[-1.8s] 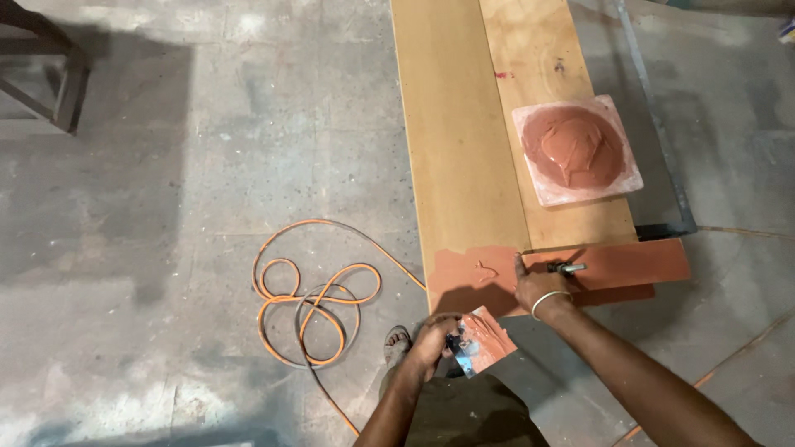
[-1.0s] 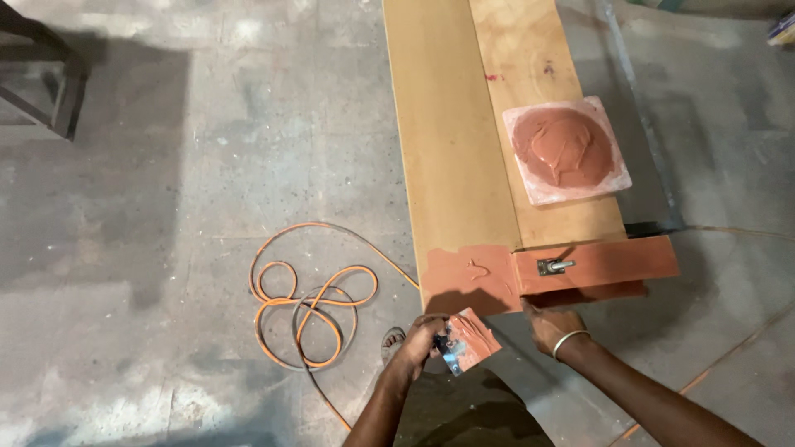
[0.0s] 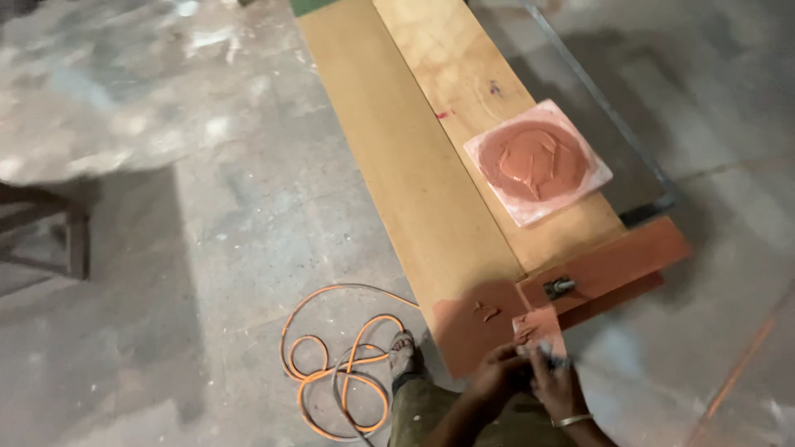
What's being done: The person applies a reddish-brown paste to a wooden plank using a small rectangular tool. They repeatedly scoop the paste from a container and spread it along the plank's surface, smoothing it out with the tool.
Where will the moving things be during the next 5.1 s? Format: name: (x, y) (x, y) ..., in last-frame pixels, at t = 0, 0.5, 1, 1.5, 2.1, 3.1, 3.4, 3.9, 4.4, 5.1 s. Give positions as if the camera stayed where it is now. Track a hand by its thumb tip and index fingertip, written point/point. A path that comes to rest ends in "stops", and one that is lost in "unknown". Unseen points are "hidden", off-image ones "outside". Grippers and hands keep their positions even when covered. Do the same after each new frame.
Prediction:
rectangular metal putty scraper: (539, 338) (503, 296) (470, 321) (443, 327) (487, 300) (446, 345) (447, 323) (477, 318) (494, 276) (426, 329)
left hand: (524, 353)/(534, 354) (431, 323)/(438, 325) (428, 320)/(433, 324) (414, 327)/(422, 329) (406, 331)/(411, 337) (405, 336)/(412, 339) (413, 332)/(420, 336) (408, 330)/(414, 333) stops
right hand: (526, 356)/(530, 336) (496, 314)/(507, 296) (472, 323)/(478, 315) (440, 345)/(445, 327) (480, 309)/(482, 299) (451, 351)/(451, 334) (458, 340)/(448, 315) (475, 325)/(479, 314) (487, 292)/(491, 271) (433, 346)/(436, 331)

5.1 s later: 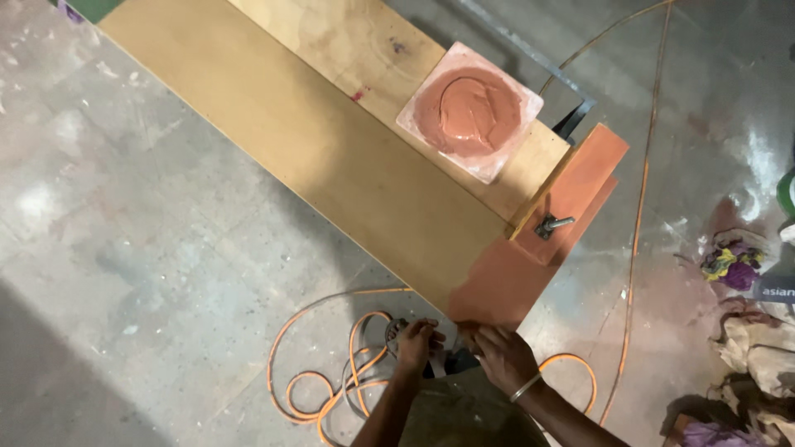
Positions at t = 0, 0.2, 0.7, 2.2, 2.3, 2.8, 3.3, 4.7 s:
rectangular metal putty scraper: (470, 330) (521, 309) (534, 288) (565, 161) (577, 166) (576, 261) (592, 250) (615, 215)
left hand: (429, 325)/(437, 323) (435, 327)/(443, 326) (444, 336)/(450, 335) (537, 280)/(537, 273) (537, 273)/(536, 267) (532, 272)/(530, 266) (531, 290)/(528, 283) (572, 229)/(565, 222)
right hand: (485, 345)/(481, 328) (517, 316)/(510, 305) (544, 302)/(535, 294) (575, 173)/(561, 167) (584, 179)/(567, 170) (594, 261)/(576, 260) (604, 247)/(584, 246) (627, 208)/(608, 212)

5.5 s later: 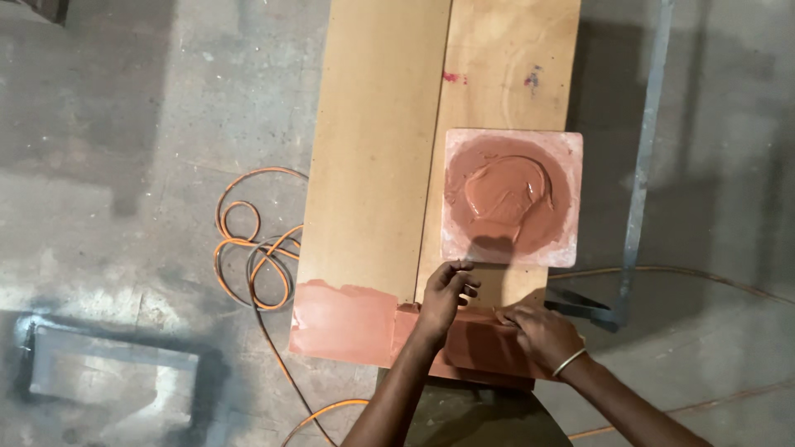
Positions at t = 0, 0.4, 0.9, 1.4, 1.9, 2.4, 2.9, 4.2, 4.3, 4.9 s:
rectangular metal putty scraper: (508, 319) (534, 303) (554, 317) (525, 215) (473, 259) (421, 393) (435, 422) (459, 346) (439, 324) (374, 329)
left hand: (463, 276)/(470, 268) (471, 284)/(479, 278) (471, 291)/(479, 284) (473, 290)/(480, 284) (481, 301)/(495, 302) (425, 424)/(426, 404) outside/(420, 425) (415, 351)/(427, 317) (405, 335)/(415, 299) (340, 346)/(334, 321)
right hand: (518, 330)/(502, 313) (530, 321)/(537, 317) (568, 326)/(564, 316) (534, 236)/(521, 216) (487, 253)/(481, 259) (333, 336)/(308, 348) (384, 362)/(355, 365) (506, 328)/(432, 347) (487, 283)/(431, 307) (370, 294)/(315, 322)

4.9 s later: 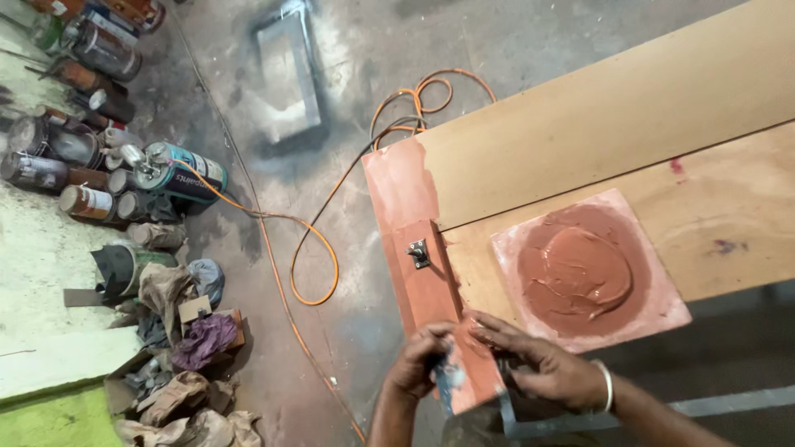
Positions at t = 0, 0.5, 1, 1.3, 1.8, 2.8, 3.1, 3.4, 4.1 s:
rectangular metal putty scraper: (467, 369) (431, 326) (412, 339) (449, 364) (422, 345) (420, 367) (444, 389) (413, 387) (475, 383)
left hand: (444, 341)/(461, 327) (410, 313)/(428, 300) (394, 328)/(412, 316) (426, 343)/(442, 334) (399, 332)/(418, 320) (400, 357)/(417, 347) (418, 368)/(430, 358) (392, 368)/(410, 357) (453, 363)/(473, 351)
right hand: (509, 378)/(473, 336) (435, 251)/(445, 214) (466, 368)/(473, 321) (482, 346)/(449, 302) (455, 258)/(450, 225) (467, 335)/(444, 307) (477, 353)/(443, 326) (476, 355)/(459, 314) (523, 390)/(478, 331)

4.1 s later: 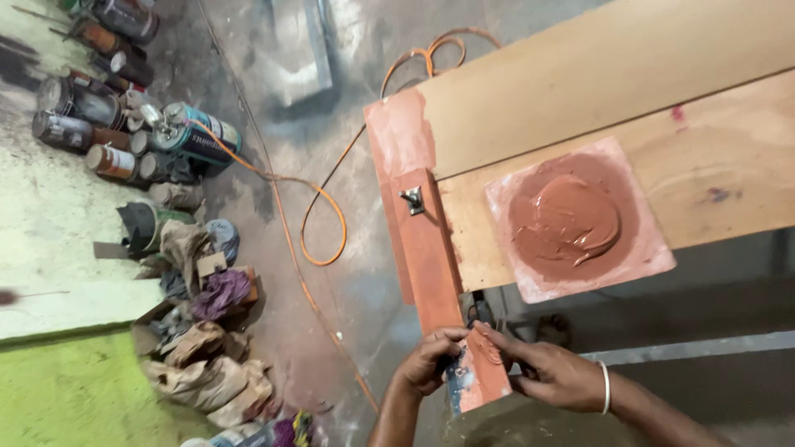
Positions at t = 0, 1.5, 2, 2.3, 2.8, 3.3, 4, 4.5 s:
rectangular metal putty scraper: (476, 370) (565, 330) (534, 312) (537, 324) (517, 298) (548, 258) (646, 236) (647, 254)
left hand: (456, 349)/(476, 340) (458, 342)/(468, 348) (413, 276)/(420, 285) (392, 222)/(401, 227) (421, 201)/(427, 210) (495, 136)/(496, 148) (612, 145)/(602, 157) (638, 168)/(630, 173)
right hand: (521, 379)/(482, 318) (556, 343)/(560, 329) (524, 299)/(536, 300) (528, 311)/(543, 317) (503, 285)/(513, 288) (530, 260)/(548, 256) (631, 225)/(653, 224) (630, 231)/(637, 238)

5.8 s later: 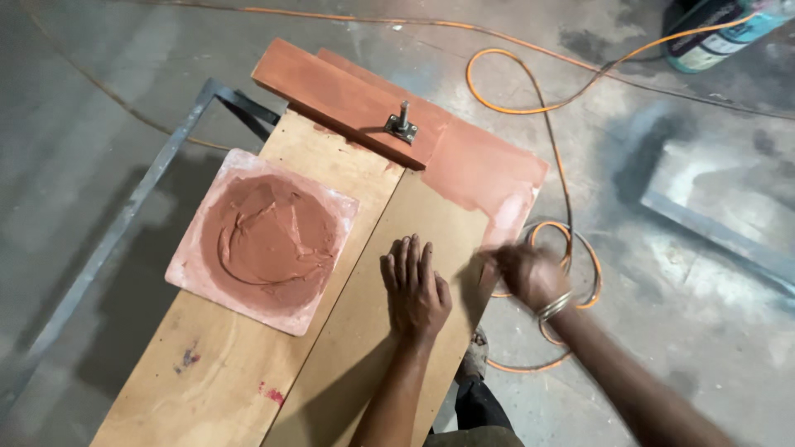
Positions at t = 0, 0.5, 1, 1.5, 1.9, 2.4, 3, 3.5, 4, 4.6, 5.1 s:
rectangular metal putty scraper: (489, 263) (465, 329) (462, 305) (455, 367) (472, 318) outside (418, 422) outside outside outside outside
left hand: (434, 274)/(426, 243) (411, 322)/(400, 291) (409, 326)/(402, 296) (388, 402)/(378, 371) (390, 405)/(380, 373) (373, 422)/(366, 390) outside outside outside outside outside
right hand: (502, 266)/(489, 254) (486, 340)/(464, 318) (472, 312)/(462, 299) (466, 391)/(442, 372) (482, 328)/(479, 318) outside/(409, 446) (432, 434)/(422, 419) outside outside outside outside

